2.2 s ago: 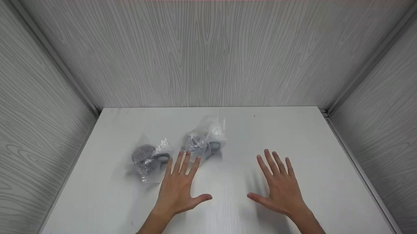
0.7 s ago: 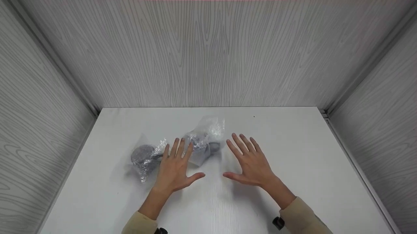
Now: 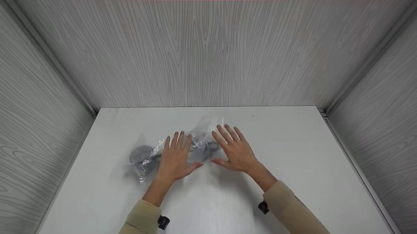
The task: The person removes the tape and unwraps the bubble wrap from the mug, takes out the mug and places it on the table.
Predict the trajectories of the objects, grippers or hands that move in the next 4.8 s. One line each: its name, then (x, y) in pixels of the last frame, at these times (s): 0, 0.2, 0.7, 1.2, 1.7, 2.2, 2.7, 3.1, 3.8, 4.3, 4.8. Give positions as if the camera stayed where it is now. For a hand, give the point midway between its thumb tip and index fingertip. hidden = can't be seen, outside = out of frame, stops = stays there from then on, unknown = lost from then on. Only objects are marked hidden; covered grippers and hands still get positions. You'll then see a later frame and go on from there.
gray mug: (199, 146) (199, 146) (199, 146) (199, 146) (199, 146) (200, 147) (203, 147) (206, 149) (209, 152) (213, 155) (216, 157)
clear bubble wrap sheet: (204, 140) (204, 140) (204, 140) (204, 140) (200, 140) (202, 142) (205, 143) (208, 145) (211, 148) (215, 151) (218, 153)
right hand: (209, 143) (208, 140) (204, 138) stops

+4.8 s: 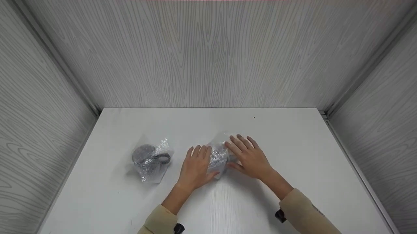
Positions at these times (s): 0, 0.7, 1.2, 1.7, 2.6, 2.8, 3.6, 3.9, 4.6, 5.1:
right hand: (224, 150) (228, 153) (226, 154) (223, 156) (221, 157) (221, 156) (222, 157) (224, 157) (224, 160) (223, 166)

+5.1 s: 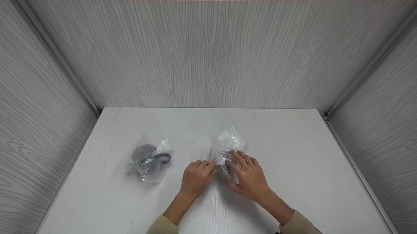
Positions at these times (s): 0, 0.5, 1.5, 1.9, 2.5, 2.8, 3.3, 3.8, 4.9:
right hand: (223, 166) (220, 168) (219, 158) (220, 159) (219, 156) stops

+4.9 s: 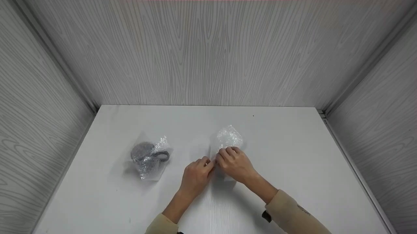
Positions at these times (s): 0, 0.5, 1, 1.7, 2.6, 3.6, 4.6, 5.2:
clear bubble wrap sheet: (226, 143) (226, 143) (222, 142) (223, 142) (224, 143) (225, 146) (228, 149) (231, 151)
right hand: (216, 152) (216, 152) (223, 144) (225, 146) (227, 148) (235, 149) (242, 149) (246, 148)

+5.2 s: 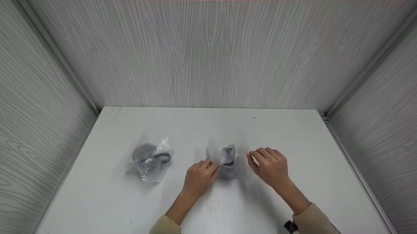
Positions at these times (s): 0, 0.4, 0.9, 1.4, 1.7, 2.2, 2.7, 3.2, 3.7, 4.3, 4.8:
clear bubble wrap sheet: (232, 153) (237, 155) (242, 156) (246, 156) (247, 157) (249, 159) stops
right hand: (248, 150) (253, 150) (258, 150) (264, 150) (268, 151) (271, 153) (274, 155) (276, 157) (277, 159) (279, 163) (280, 163)

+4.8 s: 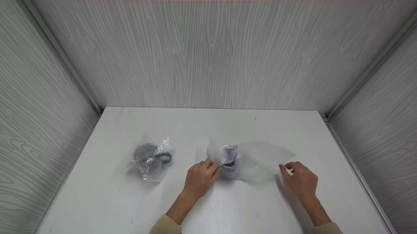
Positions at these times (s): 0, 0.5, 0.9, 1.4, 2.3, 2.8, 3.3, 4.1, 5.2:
clear bubble wrap sheet: (252, 161) (252, 161) (251, 161) (250, 160) (243, 160) (242, 161) stops
left hand: (216, 164) (216, 164) (216, 164) (216, 164) (216, 164) (216, 165) (216, 165) (216, 162) (221, 156)
right hand: (281, 164) (282, 158) (271, 156) (257, 156) (235, 158) stops

